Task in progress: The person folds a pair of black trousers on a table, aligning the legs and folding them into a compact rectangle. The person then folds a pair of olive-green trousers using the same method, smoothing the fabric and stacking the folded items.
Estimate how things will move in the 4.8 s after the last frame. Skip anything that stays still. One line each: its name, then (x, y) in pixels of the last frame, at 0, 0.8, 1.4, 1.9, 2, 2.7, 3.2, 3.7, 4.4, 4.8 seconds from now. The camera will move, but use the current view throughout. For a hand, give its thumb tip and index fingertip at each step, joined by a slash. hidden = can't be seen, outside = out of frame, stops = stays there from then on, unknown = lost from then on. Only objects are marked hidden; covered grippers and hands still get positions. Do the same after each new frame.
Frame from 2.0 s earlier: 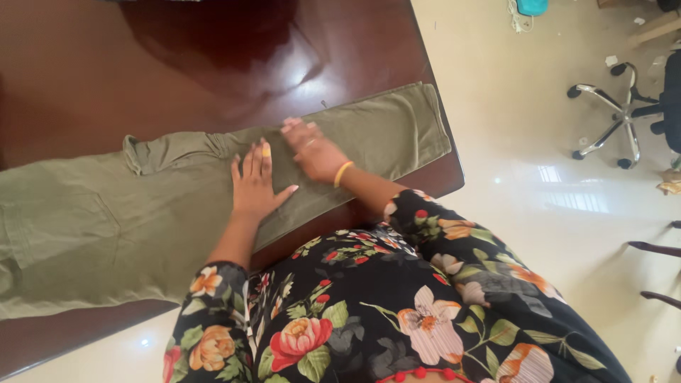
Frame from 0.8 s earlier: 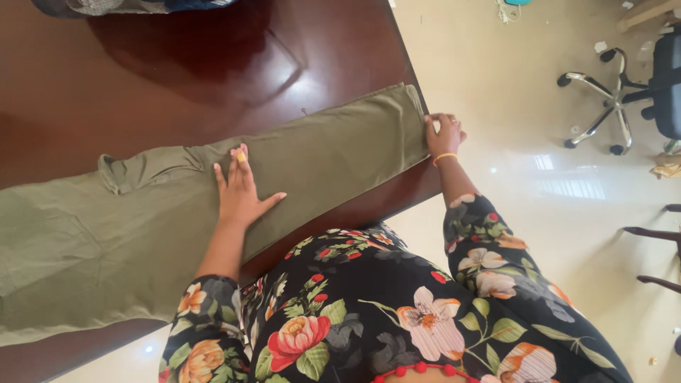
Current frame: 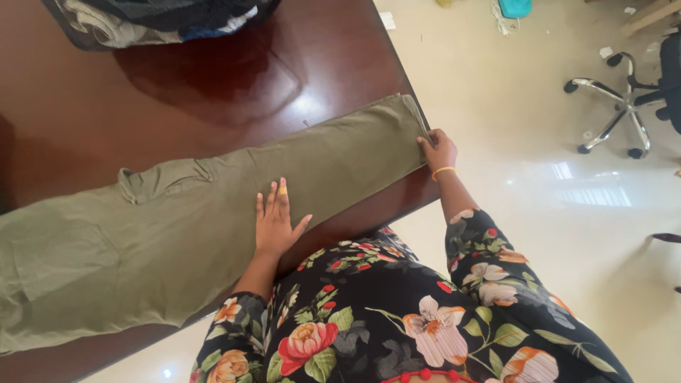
olive-green cargo trousers: (204, 223) (204, 223) (204, 223) (204, 223) (204, 223) (189, 230) (191, 226) (248, 199) (224, 211) (234, 184)
left hand: (309, 217)/(283, 182) (305, 218)/(277, 183) (302, 219)/(275, 185) (303, 220)/(275, 185) (303, 220)/(275, 185) (303, 220)/(275, 186) (303, 218)/(273, 186) (277, 209)/(236, 189) (183, 240)/(121, 251) (187, 230)/(139, 231)
right hand: (420, 139)/(430, 138) (303, 204)/(294, 174) (371, 134)/(384, 106) (312, 172)/(307, 144) (337, 147)/(339, 120) (401, 136)/(415, 132) (406, 133)/(407, 133) (450, 90)/(447, 84) (278, 118)/(265, 104) (190, 200)/(184, 187)

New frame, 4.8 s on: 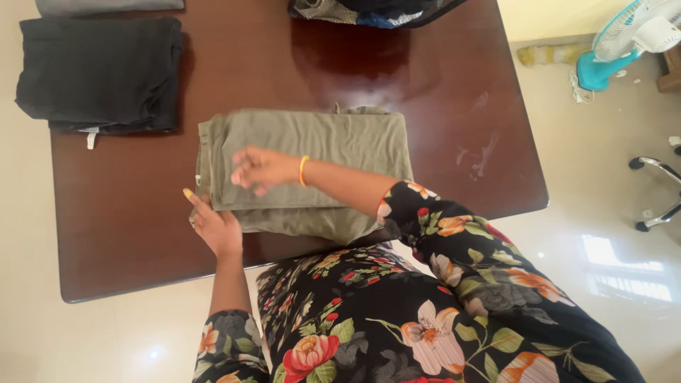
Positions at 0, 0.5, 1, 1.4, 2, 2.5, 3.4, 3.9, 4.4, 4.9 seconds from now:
olive-green cargo trousers: (303, 165) (314, 174) (320, 173) (308, 175) (357, 171) (361, 166) stops
left hand: (225, 203)/(184, 194) (234, 186)/(186, 175) (234, 194)/(182, 179) (227, 197)/(180, 186) (288, 214)/(230, 180) (321, 193)/(298, 151) (316, 210)/(285, 168) (315, 207)/(285, 165) (318, 205)/(285, 166) (316, 205)/(277, 165)
right hand: (242, 175)/(237, 163) (396, 165)/(399, 161) (406, 171)/(418, 171) (405, 168)/(411, 170) (404, 164)/(417, 142) (322, 190)/(311, 161) (371, 169)/(378, 141) (413, 166)/(427, 144) (344, 212)/(341, 185) (431, 178)/(449, 160)

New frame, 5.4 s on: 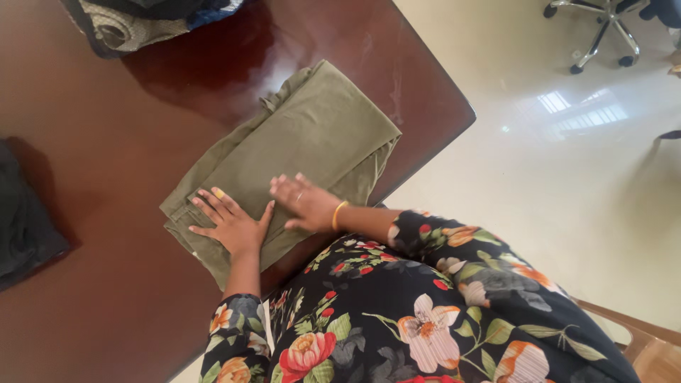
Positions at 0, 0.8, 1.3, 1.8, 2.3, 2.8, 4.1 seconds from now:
olive-green cargo trousers: (283, 168) (283, 168) (283, 168) (283, 168) (283, 168) (283, 168) (269, 175)
left hand: (271, 205)/(212, 188) (260, 203)/(206, 193) (237, 196)/(194, 183) (245, 200)/(205, 183) (243, 201)/(201, 183) (240, 203)/(197, 186) (305, 219)/(252, 213)
right hand: (292, 223)/(280, 187) (367, 141)/(376, 114) (267, 177)/(251, 145) (264, 177)/(248, 149) (319, 119)/(311, 89) (352, 112)/(362, 81) (328, 136)/(328, 97)

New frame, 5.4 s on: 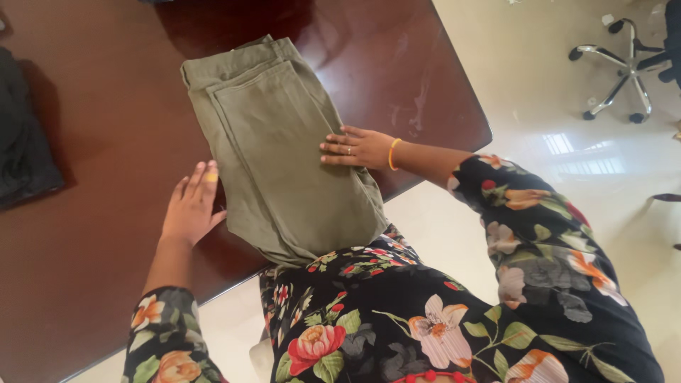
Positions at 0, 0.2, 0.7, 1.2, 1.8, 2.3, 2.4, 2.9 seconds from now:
olive-green cargo trousers: (285, 151) (283, 149) (286, 150) (283, 148) (276, 147) (252, 101) (253, 103) (281, 159)
left hand: (223, 212)/(213, 169) (224, 200)/(243, 170) (247, 225)/(255, 169) (237, 203)/(246, 165) (244, 188)/(201, 150) (226, 159)/(166, 154) (227, 164)/(167, 152) (231, 235)/(192, 209)
right hand: (353, 156)/(323, 155) (361, 163)/(322, 164) (365, 179)/(326, 173) (353, 174)/(322, 172) (334, 154)/(320, 137) (312, 110)/(325, 92) (314, 125)/(329, 94) (357, 172)/(359, 148)

